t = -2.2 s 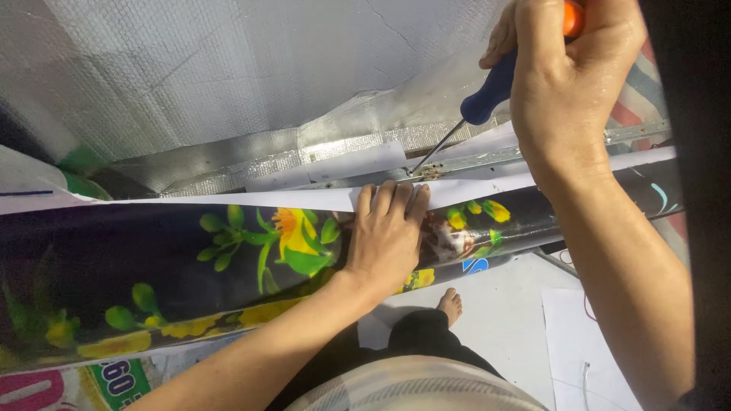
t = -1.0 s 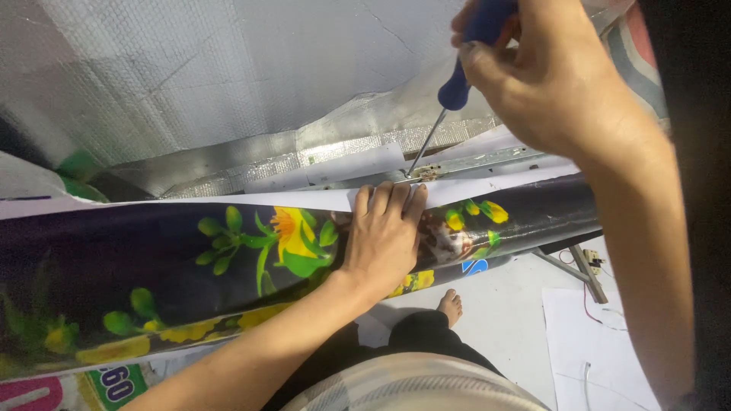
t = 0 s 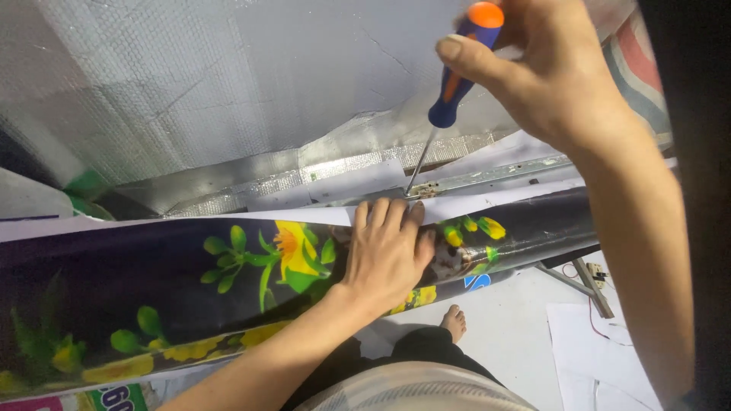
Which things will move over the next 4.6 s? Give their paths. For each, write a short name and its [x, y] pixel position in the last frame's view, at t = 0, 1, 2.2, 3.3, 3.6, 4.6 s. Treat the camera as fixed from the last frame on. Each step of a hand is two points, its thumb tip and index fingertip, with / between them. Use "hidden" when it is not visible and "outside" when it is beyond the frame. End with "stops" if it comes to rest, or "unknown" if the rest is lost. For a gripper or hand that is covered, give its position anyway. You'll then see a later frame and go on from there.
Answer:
blue and orange screwdriver: [445, 107] [462, 116] [467, 114] [464, 109] [456, 107] [458, 118]
left hand: [429, 234]/[411, 236] [410, 217]/[397, 192] [406, 219]/[402, 195] [409, 214]/[404, 191] [410, 214]/[404, 193] [404, 221]/[402, 194]
right hand: [441, 46]/[467, 33] [479, 16]/[479, 16] [482, 13]/[503, 35] [467, 13]/[495, 28] [495, 4]/[459, 20] [502, 33]/[470, 16]

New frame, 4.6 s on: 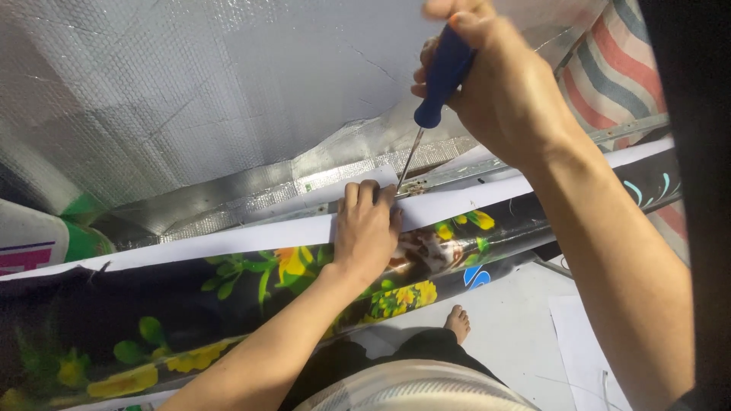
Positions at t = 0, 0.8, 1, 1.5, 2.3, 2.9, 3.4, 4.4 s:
right hand: [461, 29]/[432, 16] [425, 23]/[462, 36] [431, 8]/[431, 16] [424, 24]/[438, 14] [424, 29]/[425, 36] [406, 33]/[455, 39] [415, 35]/[456, 37] [450, 24]/[428, 46]

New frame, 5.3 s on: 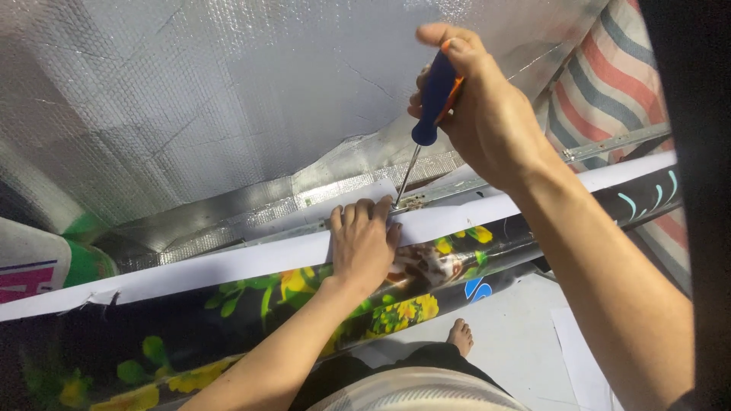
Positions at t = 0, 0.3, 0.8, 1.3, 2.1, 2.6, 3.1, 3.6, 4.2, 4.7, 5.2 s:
right hand: [452, 49]/[421, 41] [429, 59]/[462, 63] [424, 55]/[460, 69] [426, 61]/[461, 63] [443, 60]/[415, 38] [443, 42]/[419, 25] [440, 47]/[424, 34] [438, 37]/[431, 36] [440, 41]/[424, 30] [415, 43]/[435, 52] [420, 49]/[449, 51]

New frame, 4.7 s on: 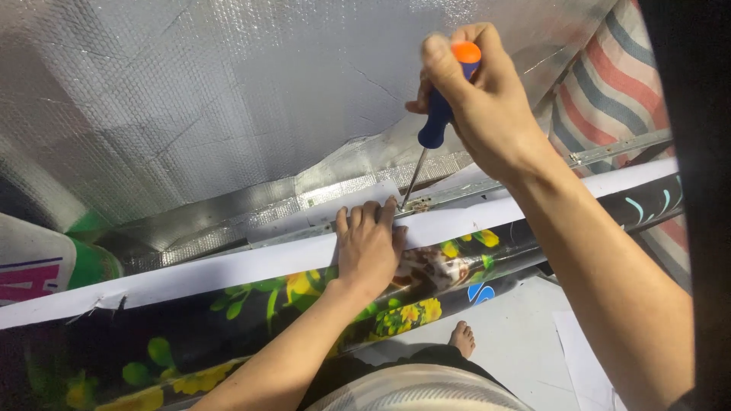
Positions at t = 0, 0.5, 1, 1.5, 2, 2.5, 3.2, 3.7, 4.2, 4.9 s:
right hand: [430, 46]/[448, 55] [435, 53]/[463, 54] [430, 52]/[449, 55] [419, 53]/[447, 53] [426, 56]/[449, 59] [425, 72]/[424, 51] [422, 67]/[435, 65] [431, 51]/[410, 53] [442, 47]/[432, 45] [447, 54]/[414, 36]

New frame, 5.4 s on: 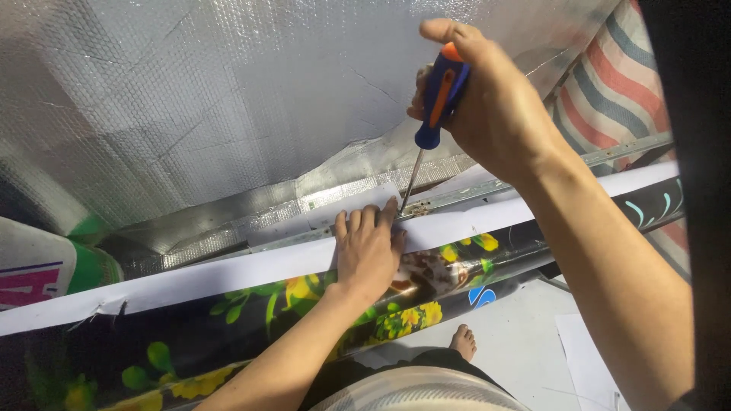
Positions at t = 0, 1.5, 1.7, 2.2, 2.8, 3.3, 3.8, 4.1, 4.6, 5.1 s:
left hand: [402, 232]/[393, 199] [401, 232]/[394, 203] [399, 232]/[393, 204] [401, 232]/[394, 203] [401, 232]/[393, 202] [402, 231]/[395, 202] [399, 235]/[391, 208] stops
right hand: [456, 35]/[425, 32] [416, 63]/[440, 66] [411, 64]/[448, 62] [416, 63]/[456, 60] [417, 52]/[441, 61] [420, 60]/[444, 61] [426, 66]/[429, 61] [437, 56]/[441, 48] [429, 56]/[437, 77] [435, 57]/[435, 73]

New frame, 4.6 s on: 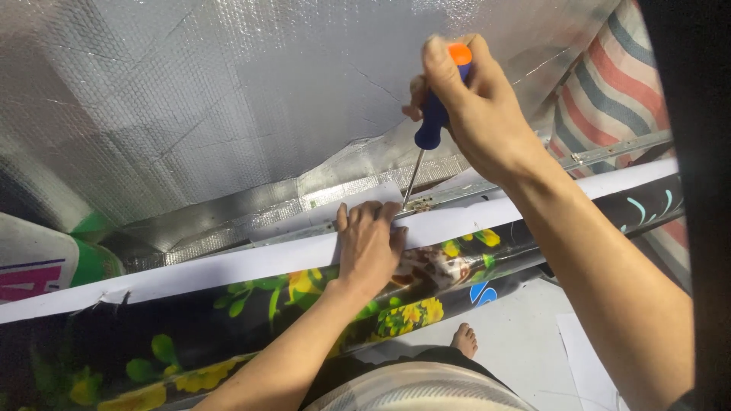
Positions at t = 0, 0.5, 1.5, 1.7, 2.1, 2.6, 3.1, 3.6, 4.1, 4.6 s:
right hand: [432, 46]/[440, 69] [439, 48]/[438, 65] [433, 56]/[441, 62] [461, 29]/[431, 48] [446, 56]/[459, 61] [425, 62]/[462, 67] [426, 64]/[457, 70] [426, 63]/[433, 68] [419, 55]/[401, 53] [440, 50]/[414, 40]

